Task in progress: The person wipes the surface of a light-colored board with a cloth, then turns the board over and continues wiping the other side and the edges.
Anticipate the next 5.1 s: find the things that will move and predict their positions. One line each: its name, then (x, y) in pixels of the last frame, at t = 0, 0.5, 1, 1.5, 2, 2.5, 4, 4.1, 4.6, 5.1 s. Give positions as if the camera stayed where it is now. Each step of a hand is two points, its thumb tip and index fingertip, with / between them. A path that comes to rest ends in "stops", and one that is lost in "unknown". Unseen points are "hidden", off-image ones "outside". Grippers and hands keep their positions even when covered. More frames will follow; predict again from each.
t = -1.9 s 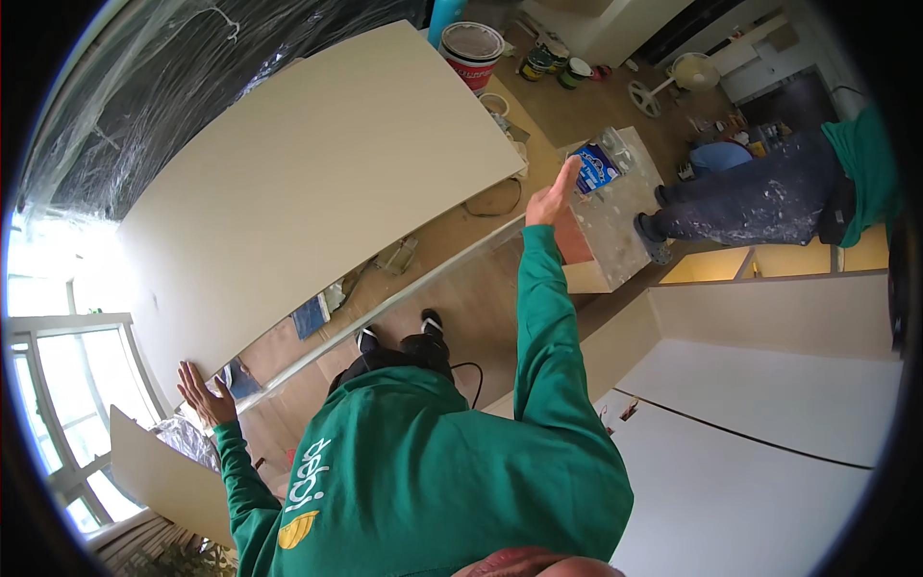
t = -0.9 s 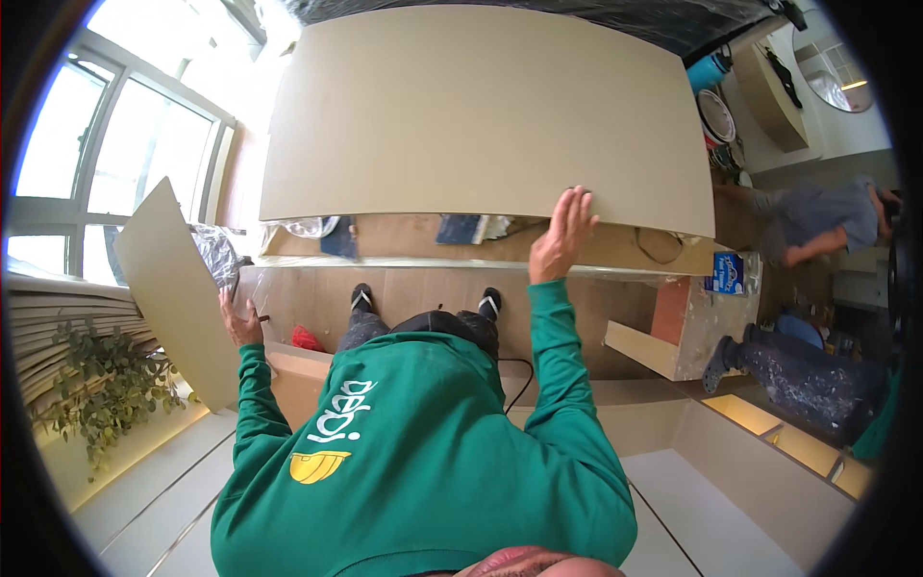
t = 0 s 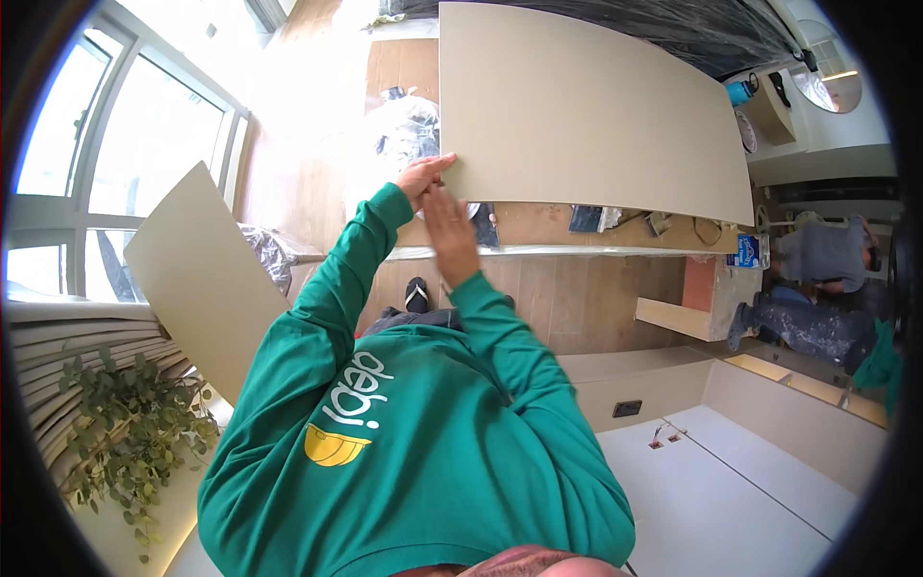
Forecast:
large beige board: (591, 120) (593, 123) (578, 131) (561, 128) (608, 128) (608, 128) (616, 134) (617, 133) (623, 147) (640, 160)
small narrow sanding block: (437, 189) (499, 183) (507, 185) (740, 220) (708, 291) (684, 373) (723, 226) (723, 233) (744, 216) (744, 192)
left hand: (450, 157)/(458, 166) (450, 156)/(458, 165) (429, 153)/(439, 159) (388, 153)/(392, 161) (611, 239)/(622, 192) (710, 245)/(733, 219) (599, 175)/(584, 170) (596, 173)/(581, 169) (686, 232)/(671, 226) (699, 239)/(684, 231)
right hand: (449, 223)/(444, 194) (501, 216)/(500, 187) (503, 220)/(500, 190) (727, 233)/(741, 216) (693, 299)/(713, 289) (675, 372)/(689, 369) (727, 227)/(721, 226) (726, 233)/(722, 235) (743, 223)/(742, 211) (745, 208)/(747, 195)

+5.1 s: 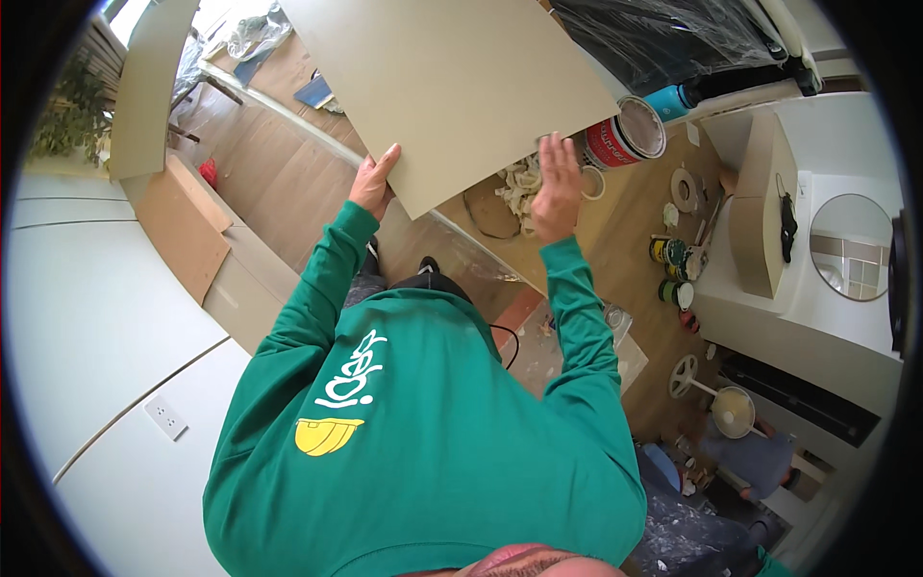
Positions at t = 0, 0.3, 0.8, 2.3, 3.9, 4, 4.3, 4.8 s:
large beige board: (447, 87) (447, 86) (443, 79) (424, 79) stops
small narrow sanding block: (548, 141) (495, 162) (417, 207) (608, 107) (596, 124) (595, 123) (640, 113) (621, 119)
left hand: (396, 146)/(401, 144) (398, 147)/(406, 145) (401, 148)/(410, 146) (370, 158)/(377, 157) (360, 161)/(369, 161) stops
right hand: (553, 182)/(544, 141) (492, 200)/(484, 164) (454, 231)/(432, 199) (592, 142)/(590, 110) (604, 144)/(606, 114) (602, 146)/(603, 115) (636, 137)/(639, 105) (622, 148)/(619, 120)

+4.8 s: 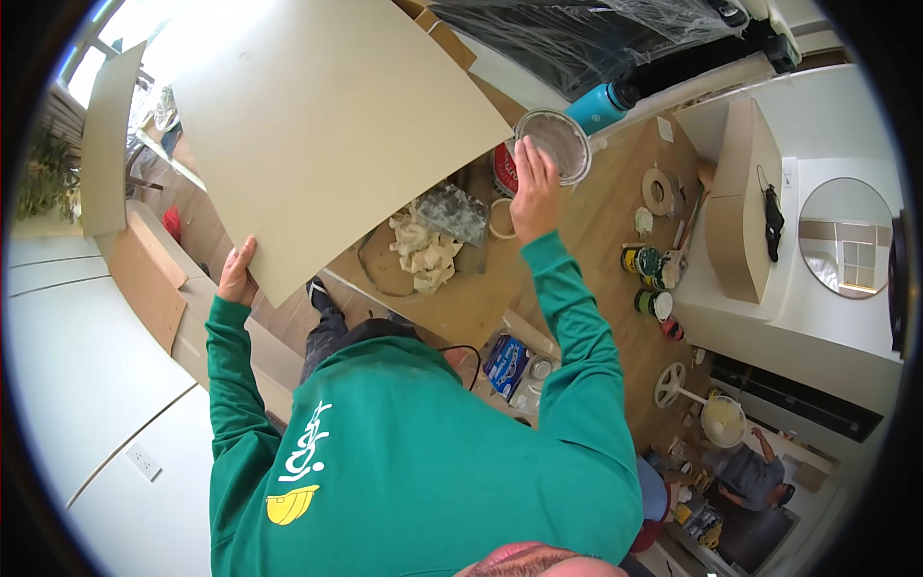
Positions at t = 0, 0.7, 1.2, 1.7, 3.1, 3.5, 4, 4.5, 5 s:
large beige board: (327, 123) (323, 123) (327, 128) (323, 127) (324, 98) (312, 112) (314, 127) (318, 136) (318, 135)
small narrow sanding block: (513, 146) (489, 150) (458, 160) (501, 248) hidden (502, 242) stops
wide mottled gray sanding pad: (453, 212) (453, 212) (453, 212) (453, 212) (505, 221) (550, 137) (529, 117) stops
right hand: (527, 178)/(519, 144) (502, 181)/(496, 146) (470, 195)/(461, 157) (499, 259)/(506, 231) (524, 219)/(521, 183) (537, 144)/(571, 126) (518, 124)/(540, 94) stops

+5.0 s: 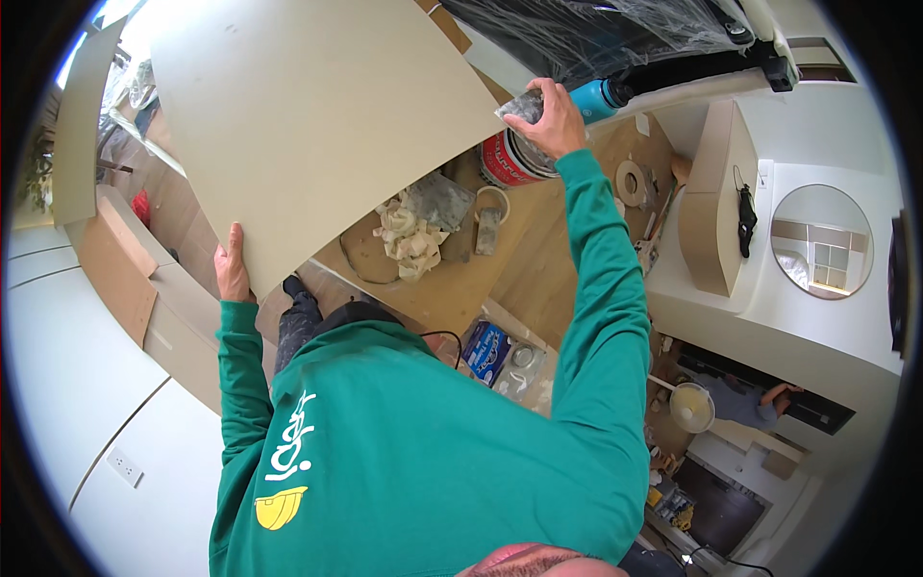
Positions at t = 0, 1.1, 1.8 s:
wide mottled gray sanding pad: (521, 110) (454, 295) (449, 295)
left hand: (235, 225)/(245, 223) (445, 203)/(440, 138) (333, 298)/(335, 292)
right hand: (509, 116)/(533, 86) (448, 280)/(460, 265) (483, 223)/(498, 218)

